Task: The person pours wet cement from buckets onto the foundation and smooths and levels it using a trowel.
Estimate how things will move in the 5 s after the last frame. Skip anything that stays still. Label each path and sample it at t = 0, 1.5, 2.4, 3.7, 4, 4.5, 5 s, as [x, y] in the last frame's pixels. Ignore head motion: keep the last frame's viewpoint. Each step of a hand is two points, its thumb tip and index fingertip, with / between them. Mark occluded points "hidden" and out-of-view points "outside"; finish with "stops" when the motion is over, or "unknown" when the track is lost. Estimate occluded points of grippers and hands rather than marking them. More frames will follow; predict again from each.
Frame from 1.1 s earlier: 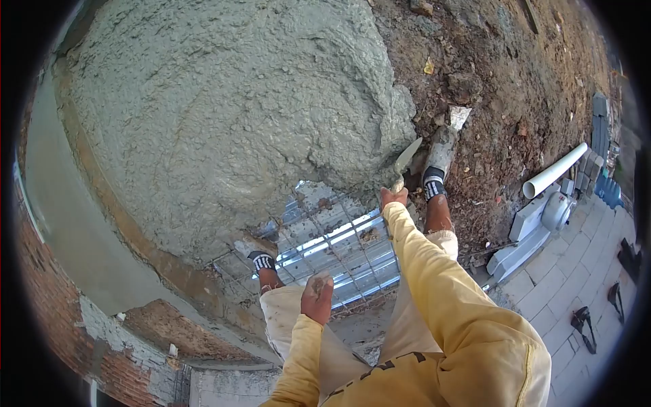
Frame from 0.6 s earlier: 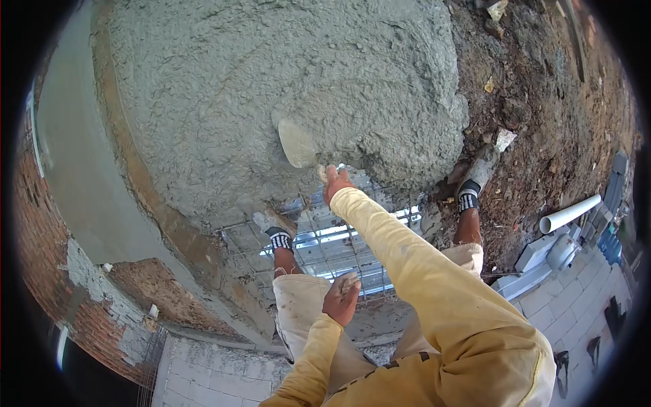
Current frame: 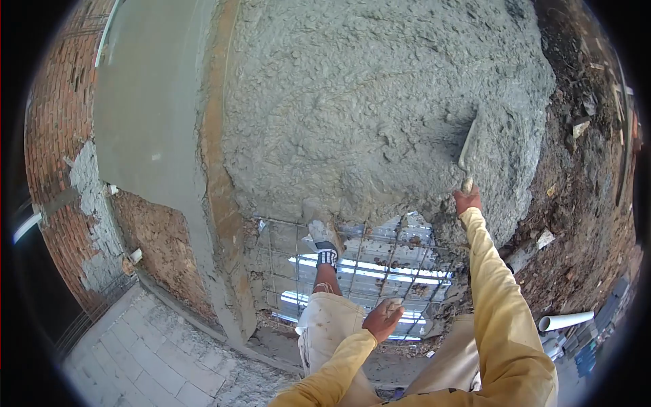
metal masonry trowel: [469, 151] [228, 132] [242, 178] [250, 53] [366, 15] [272, 106] [504, 104]
left hand: [403, 310]/[398, 302] [363, 290]/[370, 280] [381, 293]/[386, 284] [386, 288]/[393, 279] [383, 288]/[391, 278] [392, 289]/[396, 283] [402, 290]/[400, 284]
right hand: [453, 190]/[466, 182] [257, 128]/[253, 122] [271, 173]/[268, 166] [275, 56]/[282, 50] [372, 50]/[377, 41] [303, 119]/[307, 110] [485, 122]/[491, 129]

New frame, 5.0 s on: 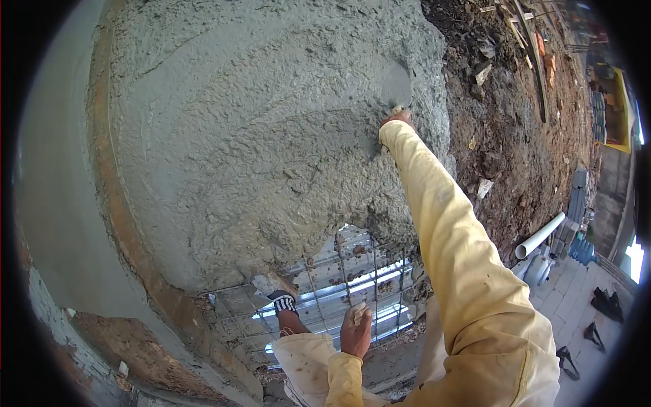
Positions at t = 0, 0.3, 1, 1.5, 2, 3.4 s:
metal masonry trowel: [397, 88] [356, 155] [363, 214] [426, 137] [529, 124] [452, 66]
left hand: [368, 312]/[364, 305] [373, 309]/[365, 304] [379, 318]/[372, 313] [403, 315]/[394, 308] [405, 333]/[386, 314] [512, 186]/[505, 191]
right hand: [383, 114]/[391, 117] [359, 197]/[371, 188] [371, 255]/[382, 247] [405, 155]/[410, 161] [535, 224]/[529, 190] [470, 62]/[461, 59]

